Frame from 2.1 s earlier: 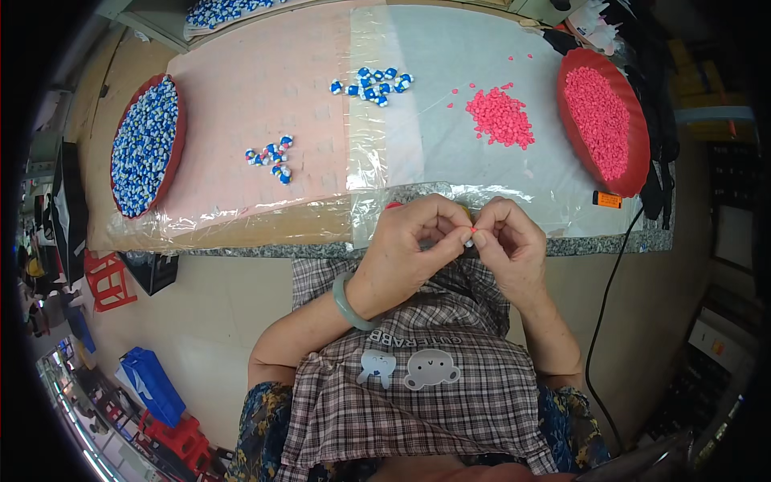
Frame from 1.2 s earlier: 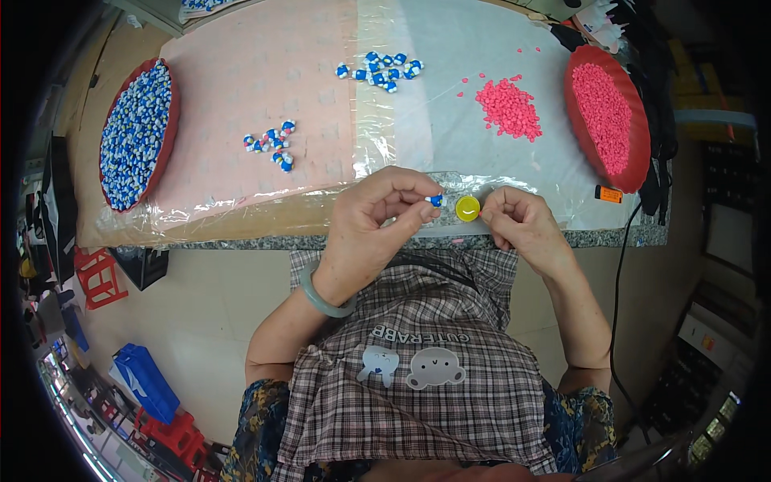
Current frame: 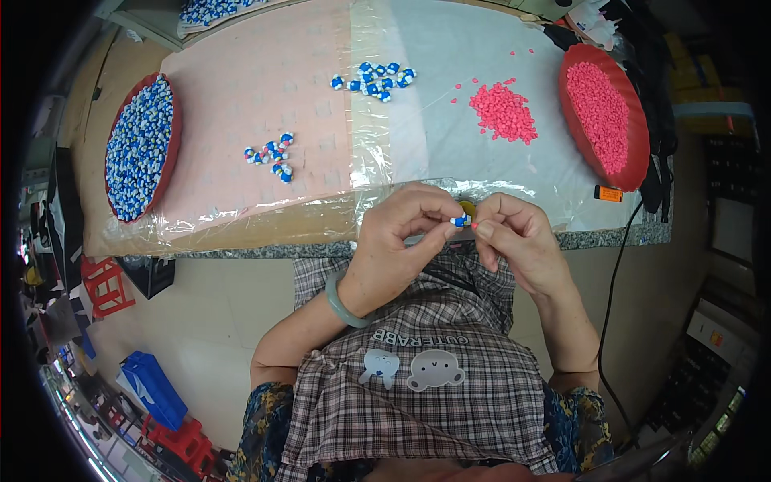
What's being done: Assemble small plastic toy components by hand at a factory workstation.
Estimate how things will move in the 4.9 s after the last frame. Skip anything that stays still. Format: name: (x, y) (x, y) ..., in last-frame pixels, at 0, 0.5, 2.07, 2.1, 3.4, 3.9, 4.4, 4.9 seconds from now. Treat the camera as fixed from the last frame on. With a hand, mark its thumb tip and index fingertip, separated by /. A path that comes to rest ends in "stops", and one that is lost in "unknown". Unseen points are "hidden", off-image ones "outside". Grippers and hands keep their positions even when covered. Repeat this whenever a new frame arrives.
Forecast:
small pink plastic piece: hidden hidden (517, 158) (518, 158) (475, 248) (472, 255) stops
left hand: (447, 230)/(454, 211) (451, 230)/(458, 217) (377, 106)/(387, 95) (375, 105)/(384, 95) (463, 252)/(467, 238) (464, 264)/(462, 253) (465, 262)/(461, 249) (458, 259)/(457, 250)
right hand: (476, 223)/(477, 229) (469, 221)/(472, 226) (527, 162)/(527, 153) (526, 163)/(525, 152) (481, 252)/(487, 236) (473, 259)/(478, 244) (471, 257)/(474, 252) (471, 257)/(473, 253)

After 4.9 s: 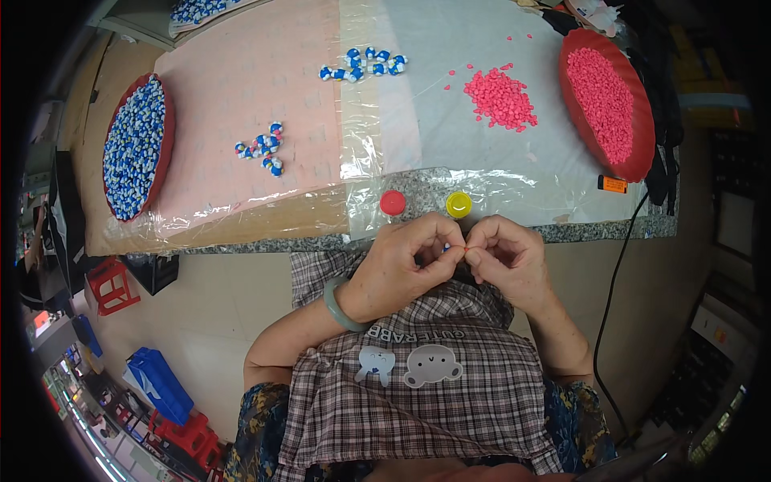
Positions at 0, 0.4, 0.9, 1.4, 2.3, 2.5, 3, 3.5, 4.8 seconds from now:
blue and white toy figure: (447, 247) (432, 230) (434, 237) (444, 240) (457, 227) (460, 224) (461, 225) (461, 213) (302, 146)
small pink plastic piece: (466, 248) hidden hidden hidden (479, 229) (480, 233) (487, 229) (469, 220) hidden
left hand: (454, 252)/(452, 242) (437, 238)/(445, 227) (428, 242)/(443, 228) (432, 244)/(448, 226) (446, 237)/(457, 216) (446, 229)/(459, 213) (449, 223)/(458, 207) (447, 217)/(453, 203) (297, 152)/(298, 141)
right hand: (467, 249)/(469, 245) (481, 207)/(485, 210) (479, 211)/(481, 213) (476, 208)/(483, 212) (482, 223)/(480, 227) (485, 226)/(479, 232) (490, 224)/(484, 231) (470, 222)/(470, 222) (521, 161)/(527, 157)

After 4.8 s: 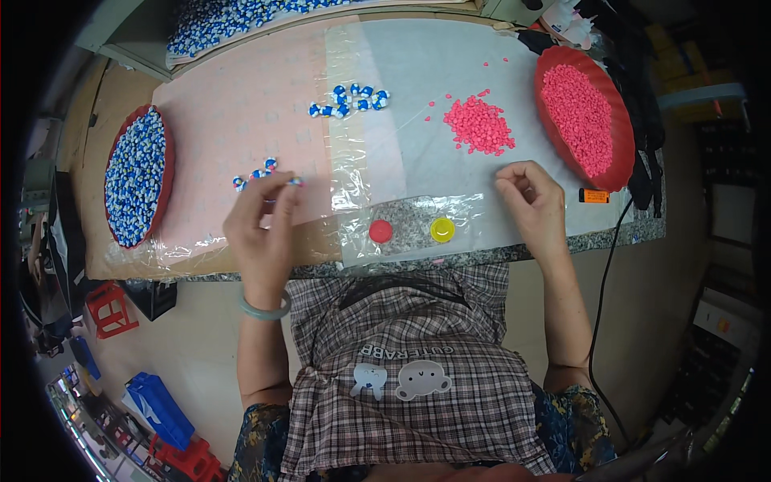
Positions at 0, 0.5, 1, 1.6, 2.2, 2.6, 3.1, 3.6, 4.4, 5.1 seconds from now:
blue and white toy figure: hidden hidden hidden (445, 234) (434, 257) (436, 258) (408, 240) (415, 248) (430, 247) (436, 249)
small pink plastic piece: hidden hidden hidden (474, 228) (456, 255) (458, 253) (460, 233) (462, 236) (465, 242) (443, 246)
left hand: (289, 187)/(289, 177) (317, 145)/(323, 125) (373, 108)/(378, 98) (449, 241)/(451, 226) (448, 264)/(448, 257) (447, 261)/(448, 255) (407, 250)/(416, 229) (409, 257)/(419, 237) (422, 258)/(427, 238) (429, 259)/(433, 241)
right hand: (500, 182)/(506, 178) (503, 162)/(507, 158) (498, 171)/(499, 163) (478, 235)/(484, 224) (460, 259)/(462, 241) (458, 257)/(460, 252) (461, 234)/(464, 234) (460, 235)/(463, 235) (466, 239)/(471, 241) (444, 249)/(448, 250)

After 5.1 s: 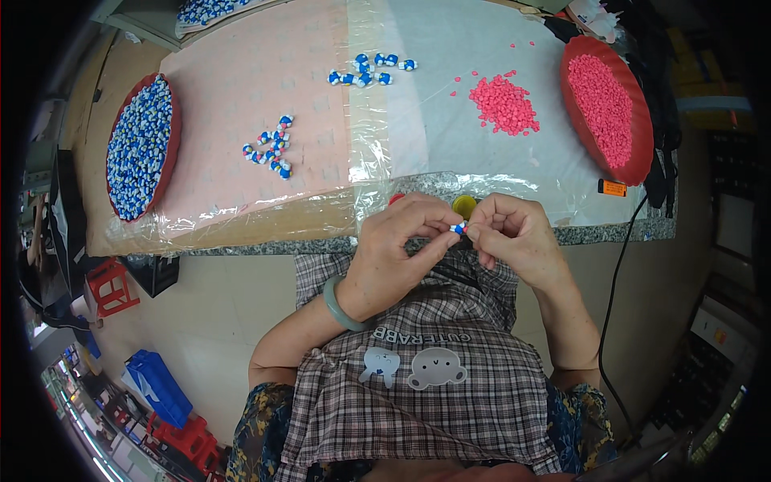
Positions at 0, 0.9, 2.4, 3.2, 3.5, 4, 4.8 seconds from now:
blue and white toy figure: (459, 228) (271, 151) (303, 124) stops
blue and white toy figure: (408, 65) (408, 65) (398, 162) (434, 209) (459, 212) (464, 215) (451, 195)
small pink plastic piece: hidden hidden hidden hidden (486, 213) (471, 218) (455, 198)
left hand: (452, 237)/(457, 219) (282, 151)/(279, 136) (397, 172)/(402, 151) (429, 217)/(440, 197) (452, 226)/(461, 205) (460, 226)/(465, 201) (447, 207)/(453, 181)
right hand: (467, 228)/(471, 230) (533, 147)/(538, 144) (482, 212)/(486, 214) (489, 209)/(496, 210) (488, 214)/(491, 216) (471, 220)/(476, 219) (507, 193)/(492, 204)

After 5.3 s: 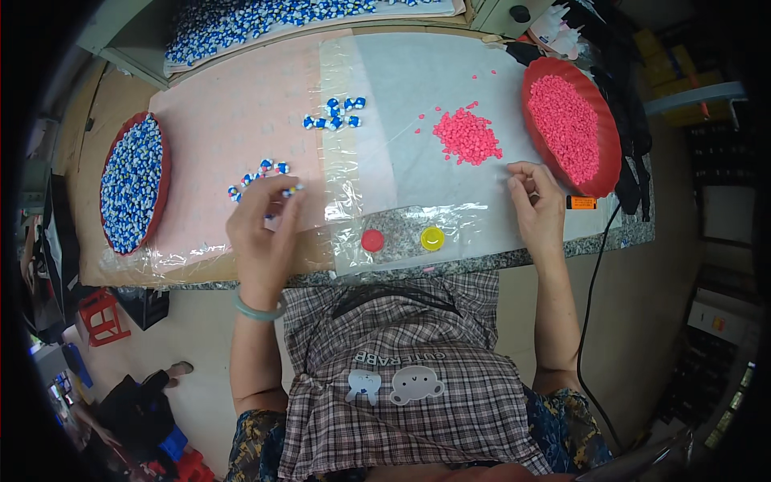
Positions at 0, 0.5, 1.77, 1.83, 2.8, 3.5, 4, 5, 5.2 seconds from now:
blue and white toy figure: (290, 190) (286, 169) hidden hidden hidden hidden hidden hidden hidden
blue and white toy figure: (354, 120) (354, 120) hidden hidden (431, 239) (428, 240) (416, 228) (413, 242) (419, 241)
small pink plastic piece: hidden hidden (471, 182) (471, 182) (449, 240) (446, 241) (449, 244) (452, 241) (447, 246)
left hand: (301, 197)/(295, 183) (288, 178)/(285, 159) (354, 133)/(364, 120) (355, 139)/(363, 126) (443, 248)/(443, 231) (438, 247)/(434, 237) (410, 232)/(418, 214) (404, 249)/(411, 231) (411, 250)/(417, 230)
right hand: (514, 180)/(514, 167) (502, 167)/(492, 154) (485, 194)/(480, 186) (483, 196)/(479, 188) (454, 242)/(462, 226) (447, 244)/(451, 239) (451, 246)/(454, 248) (455, 240)/(459, 243) (448, 247)/(453, 247)

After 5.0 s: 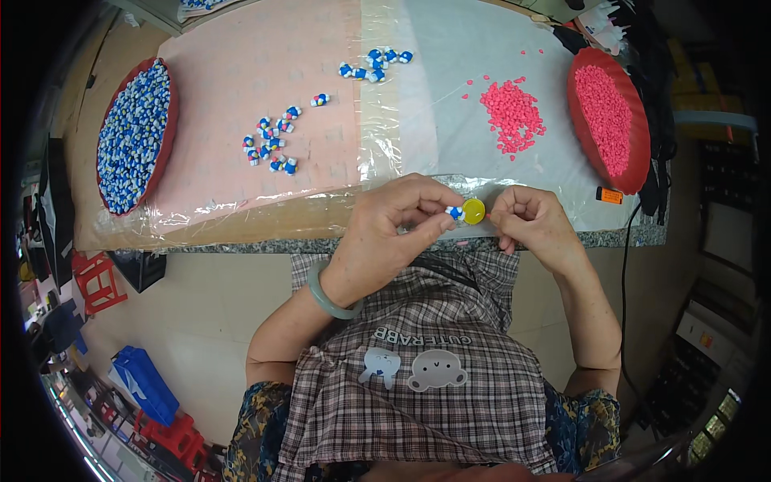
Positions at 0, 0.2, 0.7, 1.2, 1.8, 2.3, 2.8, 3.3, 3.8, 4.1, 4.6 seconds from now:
blue and white toy figure: (346, 70) (346, 70) (346, 70) (346, 70) (346, 70) (346, 69) (410, 160) (440, 201) (474, 226) (469, 226) (482, 241)
small pink plastic piece: hidden hidden hidden hidden hidden (511, 168) (506, 186) (499, 207) (491, 232) stops
left hand: (444, 221)/(453, 202) (452, 222)/(460, 201) (462, 227)/(467, 208) (457, 222)/(466, 209) (318, 116)/(328, 96) (344, 74)/(357, 62) (409, 171)/(419, 152) (433, 207)/(441, 193) (479, 236)/(487, 222) (477, 233)/(478, 227) (480, 237)/(483, 229)
right hand: (492, 216)/(495, 219) (489, 222)/(494, 224) (476, 220)/(481, 220) (472, 216)/(477, 216) (520, 164)/(519, 156) (524, 175)/(524, 164) (520, 176)/(522, 171) (504, 207)/(505, 201) (496, 233)/(506, 220) (489, 234)/(496, 222) (490, 228)/(499, 225)

